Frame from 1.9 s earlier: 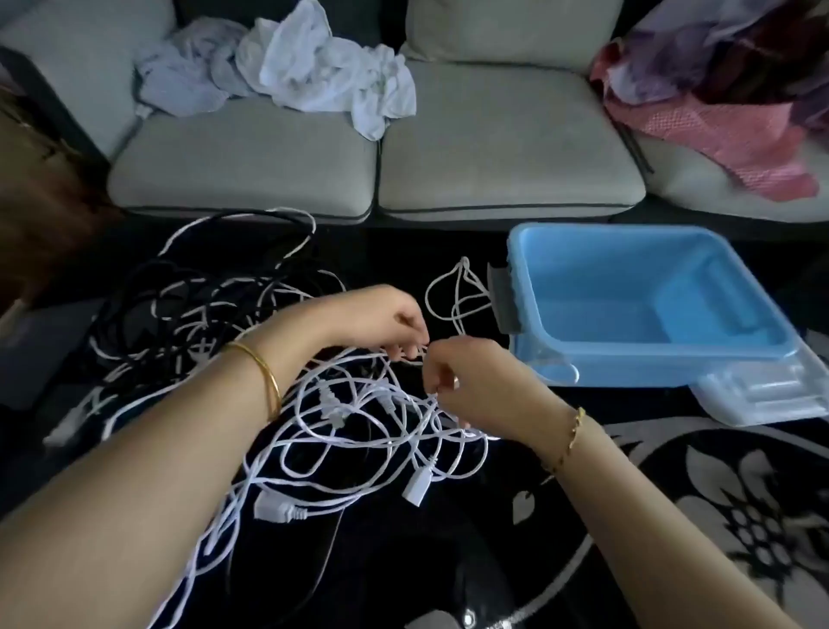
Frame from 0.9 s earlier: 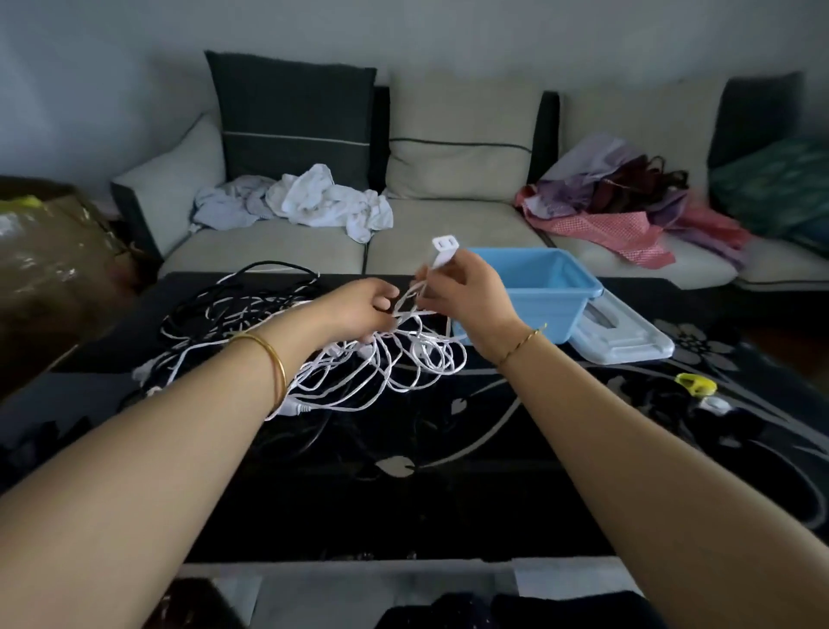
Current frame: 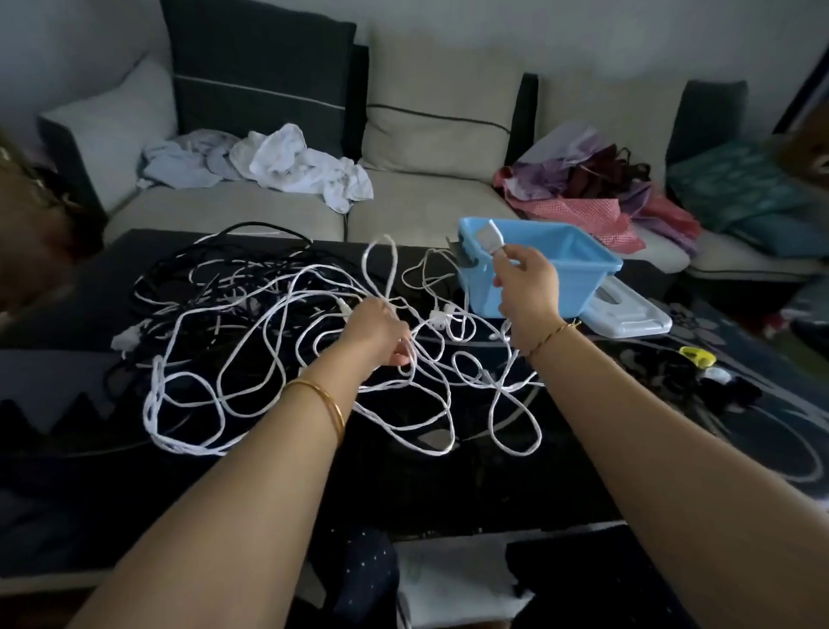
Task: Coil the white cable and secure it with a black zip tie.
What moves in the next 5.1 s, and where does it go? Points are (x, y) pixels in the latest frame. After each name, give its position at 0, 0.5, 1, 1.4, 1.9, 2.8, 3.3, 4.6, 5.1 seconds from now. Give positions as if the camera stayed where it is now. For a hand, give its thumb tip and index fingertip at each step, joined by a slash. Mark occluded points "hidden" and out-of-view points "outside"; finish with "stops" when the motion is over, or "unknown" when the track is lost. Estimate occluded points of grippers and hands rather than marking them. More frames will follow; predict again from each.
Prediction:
long white extension cable: (389, 370) (401, 355) (465, 349) (444, 358) (409, 375) (420, 358) (417, 355) (421, 350) (420, 347)
left hand: (402, 331)/(400, 322) (400, 290)/(414, 289) (578, 272)/(543, 231) (488, 276)/(495, 288) (476, 355)/(473, 305) (421, 226)/(435, 215) (431, 247)/(444, 268) (374, 182)/(385, 166) (451, 259)/(462, 268)
right hand: (500, 253)/(490, 254) (468, 161)/(455, 170) (551, 220)/(563, 217) (585, 207)/(598, 210) (590, 219)/(592, 226) (461, 304)/(468, 316) (548, 204)/(519, 242) (482, 268)/(494, 279) (556, 229)/(541, 247)

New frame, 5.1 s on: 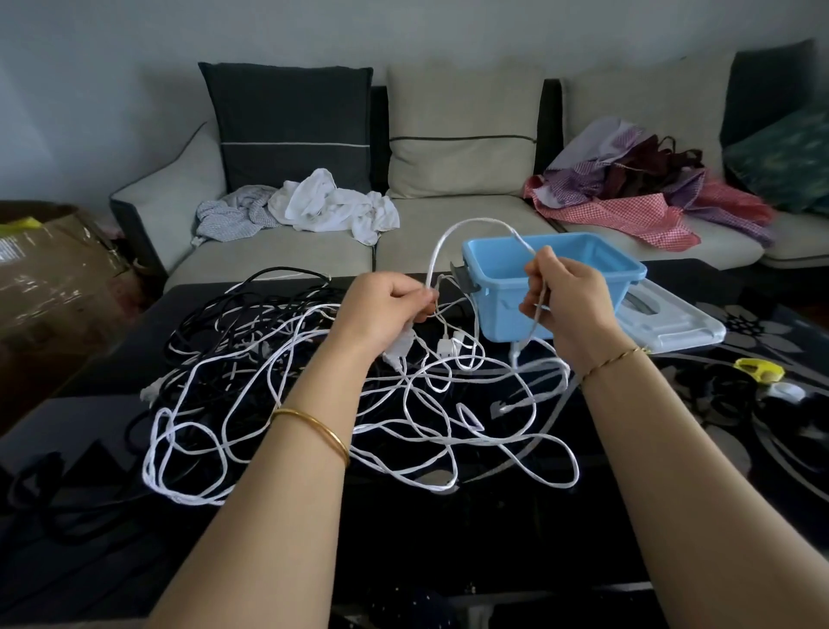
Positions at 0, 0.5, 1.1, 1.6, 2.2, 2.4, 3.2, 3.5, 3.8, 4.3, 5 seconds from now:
left hand: (429, 292)/(440, 300) (385, 262)/(373, 274) (402, 222)/(405, 198) (421, 255)/(430, 216) (447, 291)/(449, 258) (440, 290)/(427, 233) (436, 256)/(451, 276) (405, 237)/(445, 239) (443, 248)/(486, 256) (401, 223)/(413, 206) (476, 312)/(468, 311)
right hand: (542, 248)/(524, 270) (539, 242)/(521, 271) (457, 322)/(461, 348) (460, 323)/(440, 330) (484, 288)/(458, 285) (484, 300)/(459, 305) (521, 317)/(506, 308) (564, 359)/(541, 353) (480, 286)/(461, 289) (443, 361)/(418, 342) (493, 314)/(482, 313)

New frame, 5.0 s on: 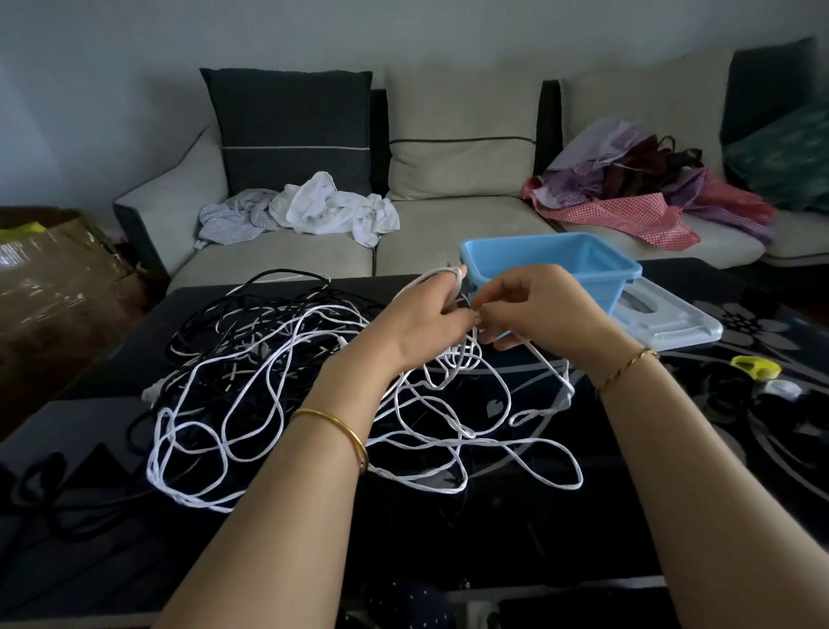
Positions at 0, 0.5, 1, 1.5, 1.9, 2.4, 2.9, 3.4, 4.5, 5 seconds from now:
left hand: (468, 311)/(462, 310) (475, 292)/(472, 306) (410, 248)/(416, 255) (382, 250)/(404, 249) (368, 281)/(380, 279) (413, 301)/(400, 308) (446, 273)/(487, 274) (386, 237)/(400, 216) (475, 335)/(459, 275) (463, 328)/(431, 241)
right hand: (486, 312)/(474, 312) (486, 276)/(474, 276) (478, 351)/(458, 355) (532, 323)/(518, 308) (592, 310)/(575, 305) (536, 287)/(546, 326) (478, 289)/(465, 304) (442, 368)/(415, 364) (509, 307)/(493, 284) (510, 310)/(491, 304)

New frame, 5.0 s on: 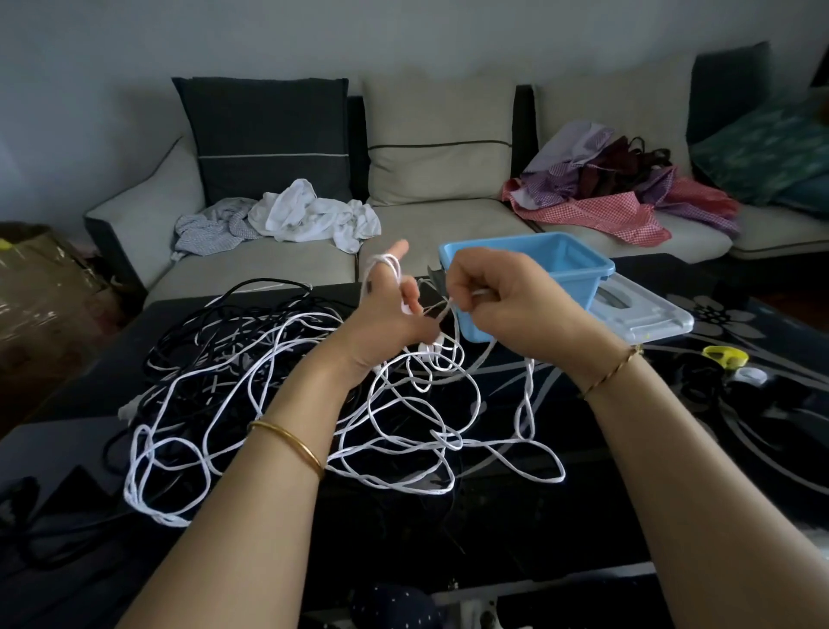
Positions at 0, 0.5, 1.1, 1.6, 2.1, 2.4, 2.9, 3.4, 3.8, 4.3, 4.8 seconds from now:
long white extension cable: (389, 402) (388, 404) (387, 406) (380, 402) (375, 398) (387, 398) (381, 393) (381, 396) (382, 401) (374, 402) (373, 397)
left hand: (442, 331)/(408, 246) (397, 292)/(402, 260) (455, 270)/(469, 309) (305, 230)/(335, 199) (274, 223)/(305, 196) (388, 248)/(433, 249) (363, 237)/(384, 218) (396, 264)/(400, 256) (460, 312)/(445, 335) (375, 230)/(409, 261) (374, 240)/(415, 258)
right hand: (487, 311)/(467, 306) (479, 323)/(466, 317) (507, 289)/(487, 269) (519, 338)/(507, 334) (575, 354)/(576, 356) (536, 301)/(533, 316) (432, 341)/(420, 363) (468, 339)/(441, 335) (499, 278)/(478, 272) (525, 345)/(515, 342) (466, 372)/(458, 331)

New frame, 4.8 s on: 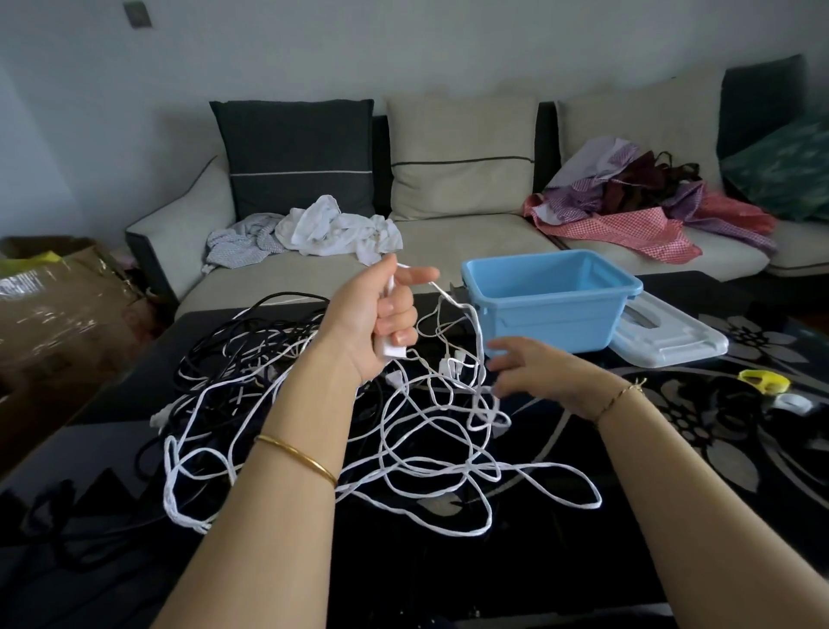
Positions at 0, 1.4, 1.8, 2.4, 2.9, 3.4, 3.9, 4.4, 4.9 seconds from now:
long white extension cable: (395, 415) (402, 426) (400, 421) (459, 401) (442, 398) (418, 403) (419, 404) (443, 425) (446, 438)
left hand: (400, 259)/(439, 278) (483, 317)/(476, 346) (429, 252)/(466, 276) (418, 241)/(433, 246) (404, 249)/(422, 254) (483, 294)/(509, 339) (394, 251)/(438, 242) (427, 284)/(434, 301) (504, 308)/(519, 348)
right hand: (488, 391)/(480, 349) (482, 302)/(476, 294) (524, 329)/(512, 346) (565, 407)/(564, 425) (589, 298)/(578, 307) (531, 284)/(510, 287) (474, 403)/(450, 409) (461, 336)/(459, 346) (536, 285)/(545, 284)

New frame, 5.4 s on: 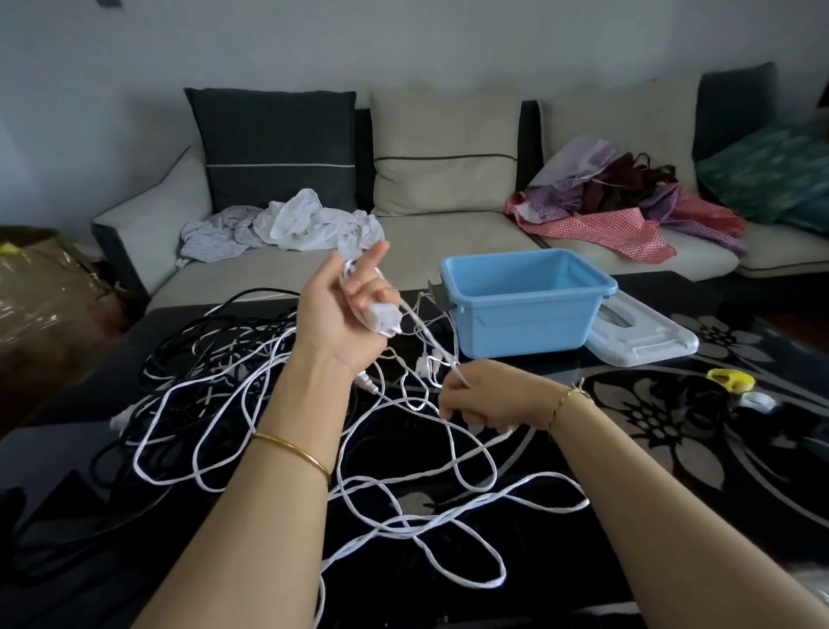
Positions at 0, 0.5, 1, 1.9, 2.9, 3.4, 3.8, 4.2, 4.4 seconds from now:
long white extension cable: (395, 415) (406, 439) (424, 448) (411, 438) (451, 399) (464, 401) (447, 393) (463, 403) (459, 402)
left hand: (347, 246)/(394, 241) (377, 257)/(398, 282) (466, 295)/(431, 330) (340, 252)/(395, 250) (448, 302)/(429, 326) (470, 330)/(446, 360) (404, 250)/(406, 288) (406, 239)/(414, 283) (438, 259)/(441, 304)
right hand: (445, 402)/(447, 418) (433, 353)/(433, 358) (484, 300)/(493, 283) (437, 405)/(410, 400) (477, 319)/(465, 316) (460, 338)/(455, 339) (532, 359)/(529, 374) (573, 355)/(568, 364) (494, 280)/(464, 311)

